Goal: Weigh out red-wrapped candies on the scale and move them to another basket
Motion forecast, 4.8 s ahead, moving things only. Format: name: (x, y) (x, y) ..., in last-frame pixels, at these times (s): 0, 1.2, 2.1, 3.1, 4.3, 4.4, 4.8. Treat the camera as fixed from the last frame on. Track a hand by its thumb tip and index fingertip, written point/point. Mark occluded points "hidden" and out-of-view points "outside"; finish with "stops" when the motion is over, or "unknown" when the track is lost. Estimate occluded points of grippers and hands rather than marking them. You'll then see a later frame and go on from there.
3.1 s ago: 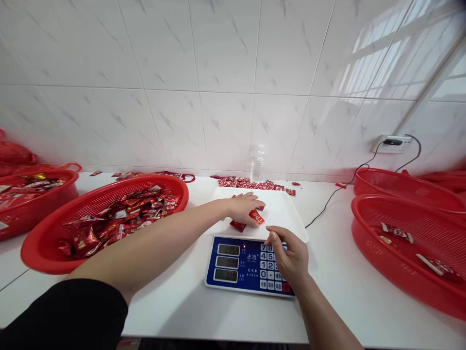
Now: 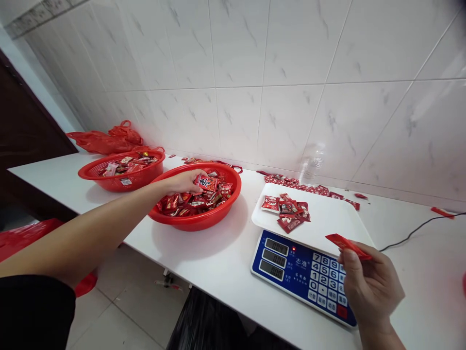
small orange-red candy packet: (348, 247) (339, 243) (337, 244) (333, 240) (326, 235) (306, 232) (268, 210)
left hand: (203, 192)/(209, 181) (204, 212)/(210, 206) (191, 219)/(195, 212) unknown
right hand: (344, 252)/(349, 245) (337, 249)/(342, 242) (334, 248)/(337, 242) (334, 244)/(334, 238) (330, 242)/(325, 231) (311, 238)/(304, 229) (300, 217)/(295, 210)

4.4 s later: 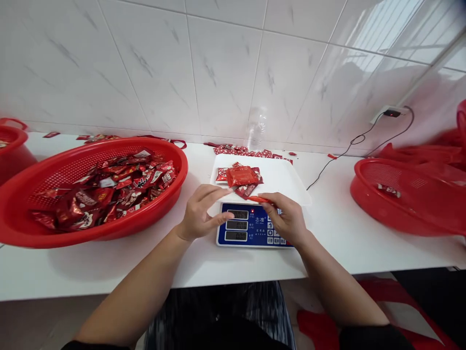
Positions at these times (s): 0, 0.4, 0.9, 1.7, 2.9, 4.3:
small orange-red candy packet: (261, 200) (220, 189) (204, 177) (198, 176) (173, 177) (182, 175)
dark red candy packet with white lettering: (257, 176) (257, 176) (259, 173) (261, 160) (188, 171) (197, 172)
large bright red candy packet: (242, 176) (242, 176) (242, 176) (242, 176) (231, 175) hidden
maroon candy packet: (245, 191) (245, 191) (245, 191) (245, 191) (231, 184) hidden
left hand: (234, 214)/(233, 194) (221, 195)/(225, 191) (203, 181)/(206, 182) (200, 180)/(201, 180) (189, 176)/(194, 178) (197, 177)/(201, 179)
right hand: (265, 204)/(258, 198) (254, 188)/(248, 182) (259, 182)/(249, 165) (262, 163)/(257, 155) (220, 196)/(220, 172) unknown

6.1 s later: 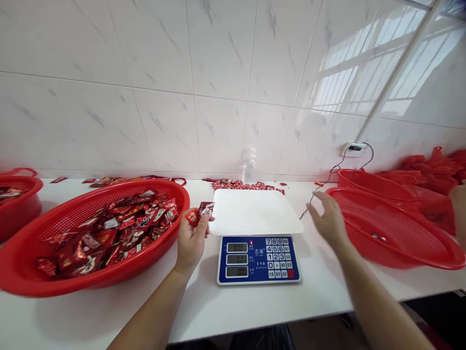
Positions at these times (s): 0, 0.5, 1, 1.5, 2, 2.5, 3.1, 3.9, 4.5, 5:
small orange-red candy packet: (192, 217) (234, 220) (233, 216) (232, 220) (230, 223) stops
dark red candy packet with white lettering: (206, 209) (250, 220) (246, 219) (252, 215) (247, 217) stops
dark red candy packet with gold print: hidden hidden hidden hidden hidden hidden (125, 228) (214, 208) (239, 202) (243, 206)
left hand: (206, 216)/(204, 214) (244, 223)/(240, 219) (236, 219)/(238, 212) (247, 224)/(249, 224) (165, 214)/(164, 210) (129, 235)/(127, 228) (150, 211)/(139, 214) (229, 191)/(225, 190) (245, 201)/(239, 193) (245, 204)/(237, 190)
right hand: (309, 205)/(313, 194) (251, 220)/(246, 211) (253, 224)/(250, 214) (248, 232)/(244, 220) (249, 238)/(244, 229) (249, 241)/(244, 230) (250, 240)/(246, 232) (259, 227)/(253, 222) stops

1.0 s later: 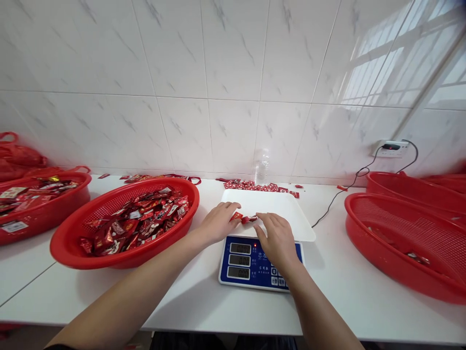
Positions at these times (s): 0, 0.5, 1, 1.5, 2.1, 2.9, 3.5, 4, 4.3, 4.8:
dark red candy packet with gold print: hidden hidden hidden hidden (142, 219) (219, 206) (245, 203) (250, 206) stops
left hand: (240, 219)/(242, 212) (250, 225)/(254, 225) (176, 209)/(176, 205) (147, 225)/(145, 219) (163, 206)/(154, 208) (234, 191)/(231, 189) (250, 202)/(246, 193) (250, 205)/(245, 190) unknown
right hand: (256, 225)/(254, 215) (250, 233)/(247, 221) (250, 240)/(246, 230) (249, 242)/(246, 231) (250, 241)/(247, 233) (260, 230)/(254, 224) (263, 228)/(257, 220) (262, 230)/(256, 223) (260, 234)/(256, 227) (260, 235)/(257, 228)

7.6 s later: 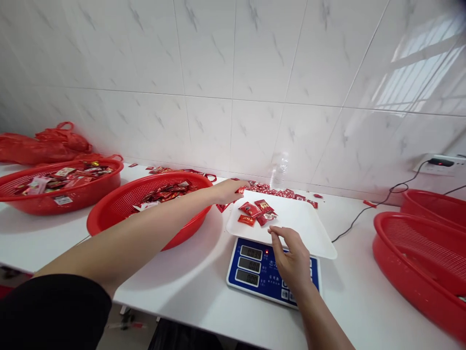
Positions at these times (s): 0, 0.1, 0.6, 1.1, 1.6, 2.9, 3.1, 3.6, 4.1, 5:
red candy packet with gold label: (223, 206) (229, 206) (244, 201) (242, 198) (254, 207) hidden hidden hidden hidden hidden
left hand: (241, 196)/(249, 189) (248, 198)/(255, 191) (261, 191)/(263, 188) (257, 185)/(258, 180) (273, 191)/(274, 188) (271, 209)/(266, 198) (274, 207)/(269, 201) (260, 201)/(262, 197) (262, 207)/(262, 205) (268, 200)/(269, 196)
right hand: (275, 236)/(270, 230) (275, 235)/(270, 229) (276, 234)/(270, 228) (287, 231)/(282, 225) (283, 232)/(280, 223) (287, 229)/(285, 222) (287, 229)/(284, 223) (288, 231)/(284, 224) (286, 231)/(282, 226) (288, 229)/(286, 221)

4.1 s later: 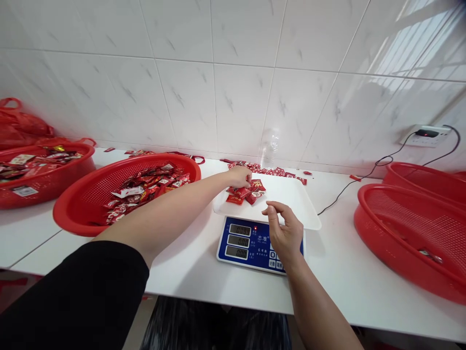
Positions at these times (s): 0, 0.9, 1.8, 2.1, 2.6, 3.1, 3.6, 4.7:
red candy packet with gold label: hidden hidden hidden (260, 185) (223, 190) stops
small crimson candy packet: hidden (255, 170) (284, 198) (282, 198) (278, 204) (276, 209) (274, 210) (272, 209)
left hand: (249, 187)/(249, 185) (254, 180)/(256, 177) (254, 176)/(250, 176) (262, 179)/(256, 176) (213, 168)/(214, 170) (139, 215)/(137, 214) (137, 208)/(132, 209) (142, 206)/(137, 204)
right hand: (271, 210)/(266, 205) (272, 208)/(271, 200) (284, 206)/(290, 195) (281, 206)/(286, 195) (279, 211)/(286, 200) (273, 216)/(283, 204) (272, 216)/(282, 204) (270, 217)/(278, 205)

